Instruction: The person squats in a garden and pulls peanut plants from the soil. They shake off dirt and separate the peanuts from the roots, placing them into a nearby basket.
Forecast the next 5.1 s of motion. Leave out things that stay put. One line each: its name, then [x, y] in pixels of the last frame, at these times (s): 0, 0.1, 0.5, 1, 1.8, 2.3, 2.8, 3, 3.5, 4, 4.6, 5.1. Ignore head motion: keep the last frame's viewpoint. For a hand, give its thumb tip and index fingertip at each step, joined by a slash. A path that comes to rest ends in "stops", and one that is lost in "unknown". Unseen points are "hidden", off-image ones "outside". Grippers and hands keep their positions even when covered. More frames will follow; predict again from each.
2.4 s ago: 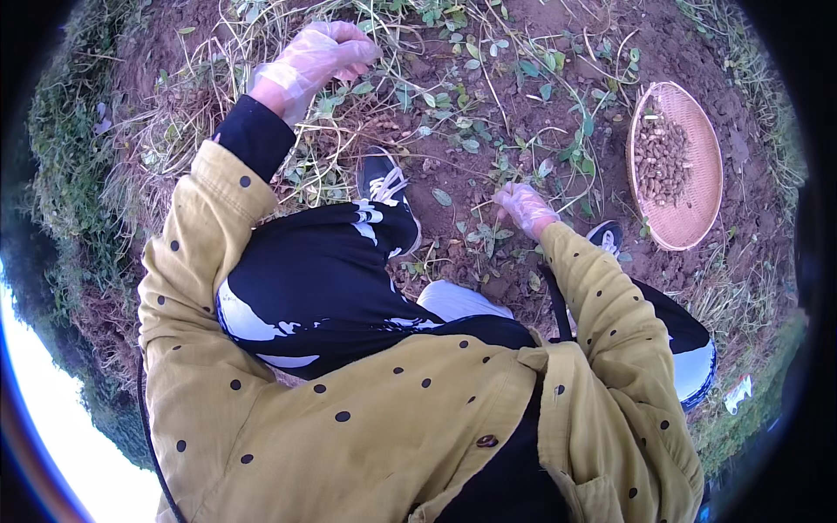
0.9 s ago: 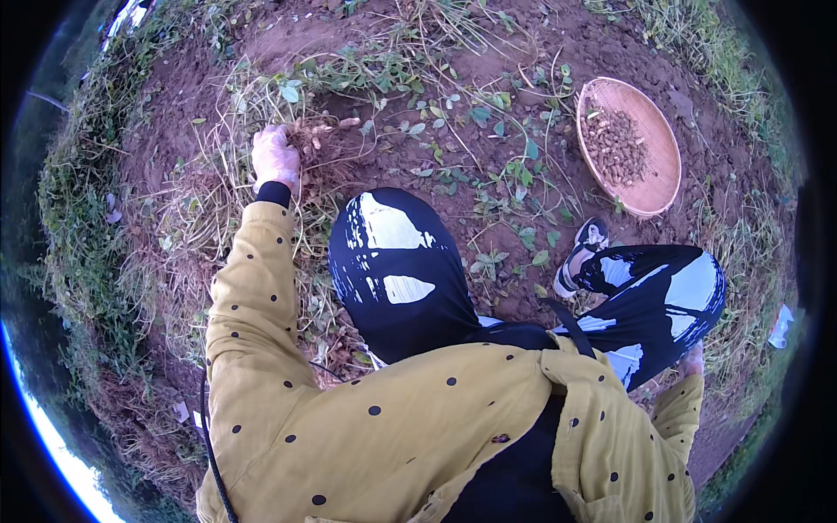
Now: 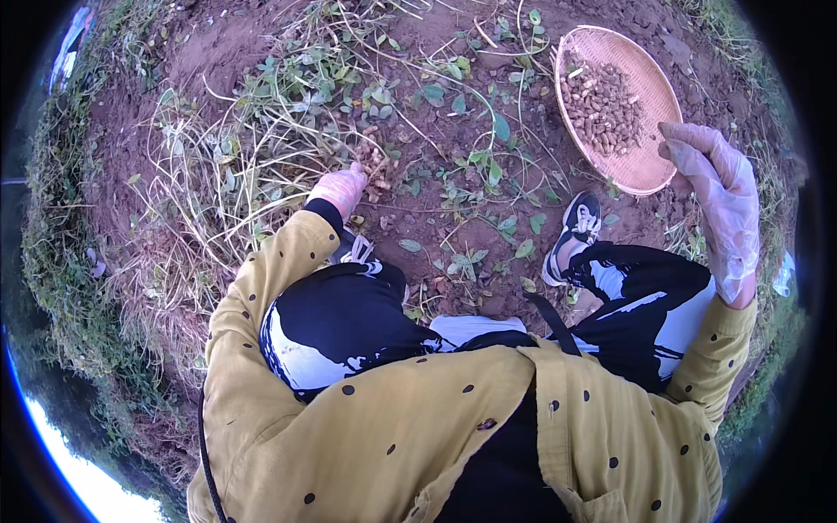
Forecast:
peanut plant with many stems and pods: [343, 160] [354, 152] [367, 117] [510, 160] [524, 227] [511, 219] [491, 218] [526, 233] [517, 220] [506, 215] [432, 201] [461, 194]
left hand: [351, 185]/[355, 178] [366, 177]/[368, 161] [378, 156]/[384, 127] [488, 194]/[494, 150] [516, 228]/[525, 207] [505, 216]/[513, 204] [480, 227]/[486, 185] [511, 230]/[520, 214] [512, 212]/[517, 188] [502, 206]/[502, 186] [404, 163]/[429, 151] [427, 153]/[465, 155]
right hand: [681, 143]/[669, 127] [682, 160]/[671, 142] [651, 184]/[641, 172] [662, 111]/[628, 80] [577, 230]/[555, 218] [598, 137]/[595, 138] [667, 120]/[671, 103] [584, 196]/[556, 152] [653, 108]/[628, 121] [522, 229]/[519, 208] [700, 104]/[704, 98] [510, 251]/[510, 157]

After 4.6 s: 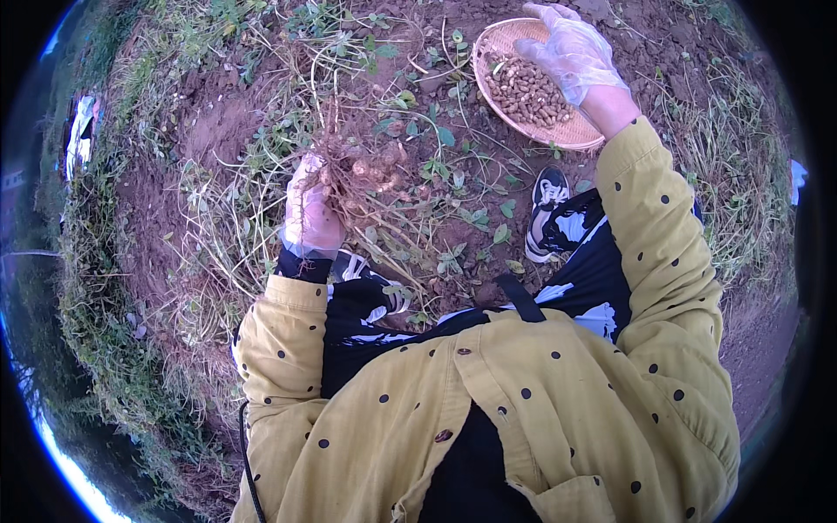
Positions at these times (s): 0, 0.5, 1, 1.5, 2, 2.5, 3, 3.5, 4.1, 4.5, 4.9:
peanut plant with many stems and pods: [351, 183] [360, 169] [374, 177] [318, 187] [329, 181] [328, 173] [327, 174] [361, 168] [363, 161] [355, 161] [370, 149]
left hand: [322, 162]/[341, 153] [334, 152]/[363, 147] [340, 152]/[365, 154] [291, 152]/[325, 158] [300, 138]/[339, 145] [292, 128]/[331, 127] [293, 140]/[336, 138] [338, 134]/[365, 129] [333, 129]/[361, 127] [317, 126]/[345, 124] [344, 123]/[376, 118]
right hand: [532, 25]/[543, 19] [401, 194]/[384, 136] [423, 151]/[422, 135] [482, 52]/[483, 38] [414, 135]/[413, 134] [400, 166]/[428, 130] [426, 80]/[425, 99] [405, 135]/[403, 110] [418, 116]/[404, 105] [436, 61]/[426, 92] [382, 161]/[385, 149]

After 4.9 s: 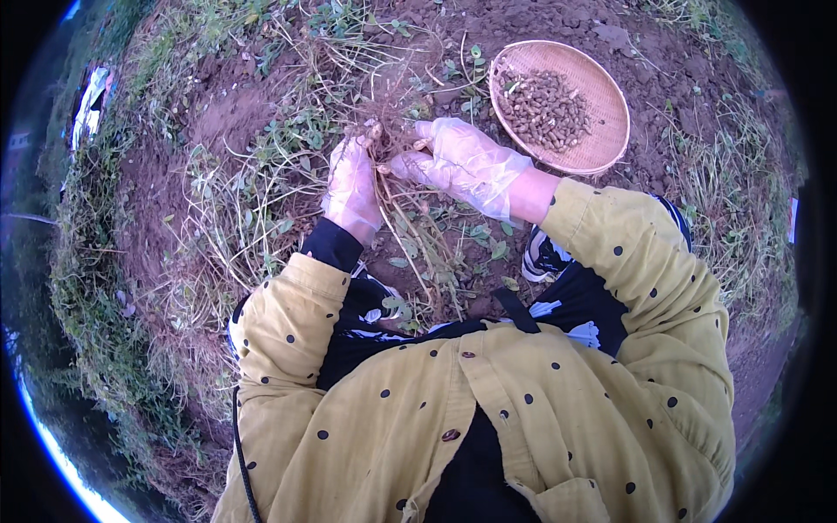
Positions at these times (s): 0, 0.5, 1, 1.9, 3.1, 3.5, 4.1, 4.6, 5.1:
peanut plant with many stems and pods: [383, 157] [374, 157] [392, 152] [401, 159] [350, 158] [359, 151] [327, 167] [310, 164] [313, 168]
left hand: [360, 129]/[391, 127] [350, 125]/[364, 126] [390, 137]/[400, 136] [394, 123]/[398, 131] [318, 130]/[337, 124] [337, 109]/[354, 125] [294, 123]/[308, 145] [264, 124]/[278, 147] [272, 122]/[279, 157]
right hand: [396, 170]/[398, 158] [431, 138]/[418, 134] [410, 145]/[423, 140] [417, 144]/[426, 147] [521, 43]/[526, 35] [415, 164]/[414, 164] [420, 163]/[428, 166] [429, 182]/[420, 169] [411, 236]/[391, 233]

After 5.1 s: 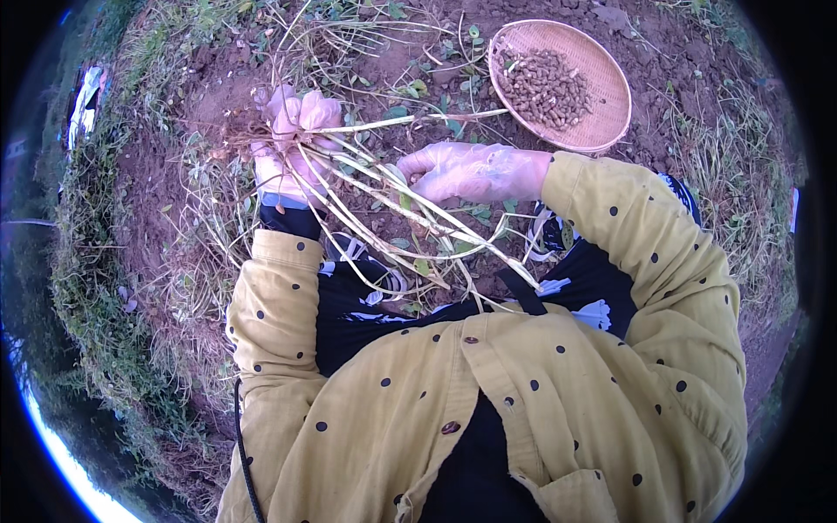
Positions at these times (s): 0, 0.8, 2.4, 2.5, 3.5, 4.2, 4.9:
peanut plant with many stems and pods: [311, 141] [280, 149] hidden hidden hidden hidden hidden
peanut plant with a few thin stems: hidden hidden [286, 151] [283, 154] [324, 167] [239, 124] [381, 64]
left hand: [268, 96]/[275, 130] [234, 114]/[238, 136] [271, 119]/[268, 114] [277, 130]/[274, 126] [331, 183]/[331, 182] [235, 118]/[234, 109] [365, 64]/[366, 64]
right hand: [414, 208]/[393, 206] [528, 65]/[527, 45] [787, 190]/[783, 180] [784, 175]/[779, 160] [489, 83]/[486, 71] [487, 98]/[479, 89] [433, 124]/[428, 74]

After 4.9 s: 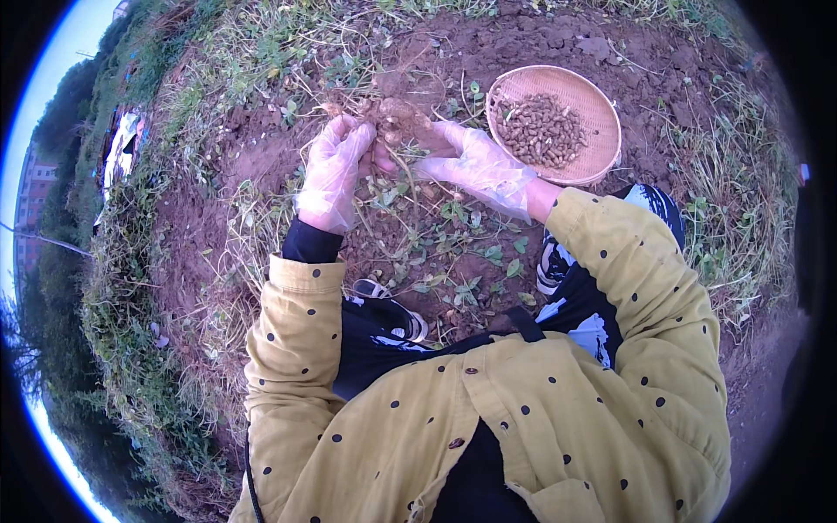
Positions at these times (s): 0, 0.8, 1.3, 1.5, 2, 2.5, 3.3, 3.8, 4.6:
peanut plant with a few thin stems: [377, 128] [396, 154] [395, 160] [356, 158] [391, 163] [389, 171] [402, 181] [411, 180] [367, 176]
left hand: [367, 129]/[369, 129] [398, 156]/[398, 162] [403, 155]/[402, 171] [366, 160]/[371, 162] [392, 169]/[391, 173] [392, 177]/[383, 176] [417, 186]/[406, 184] [420, 185]/[412, 182] [377, 163]/[382, 167]
right hand: [422, 171]/[420, 133] [403, 161]/[406, 159] [428, 158]/[448, 161] [486, 89]/[487, 87] [435, 134]/[454, 126] [428, 142]/[438, 151] [442, 92]/[446, 111] [427, 129]/[441, 142] [389, 196]/[408, 211]

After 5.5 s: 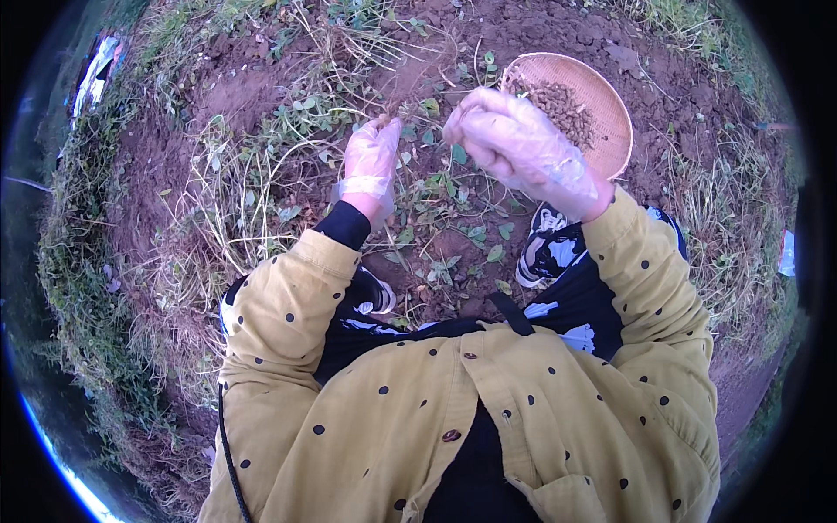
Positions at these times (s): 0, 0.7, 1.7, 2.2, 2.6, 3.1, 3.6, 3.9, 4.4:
peanut plant with a few thin stems: [386, 128] [429, 133] [351, 124] [375, 103] [482, 84] hidden hidden hidden hidden
left hand: [400, 119]/[402, 120] [432, 139]/[430, 141] [336, 91]/[354, 105] [353, 79]/[375, 95] [387, 83]/[412, 73] [306, 83]/[320, 80] [381, 146]/[378, 143] [410, 171]/[411, 172] [422, 168]/[423, 165]
right hand: [477, 122]/[472, 134] [436, 138]/[452, 133] [402, 237]/[421, 222] [433, 174]/[453, 85] [479, 109]/[471, 107] [785, 240]/[775, 223] [705, 70]/[676, 38] [536, 126]/[526, 117] [530, 142]/[525, 121]

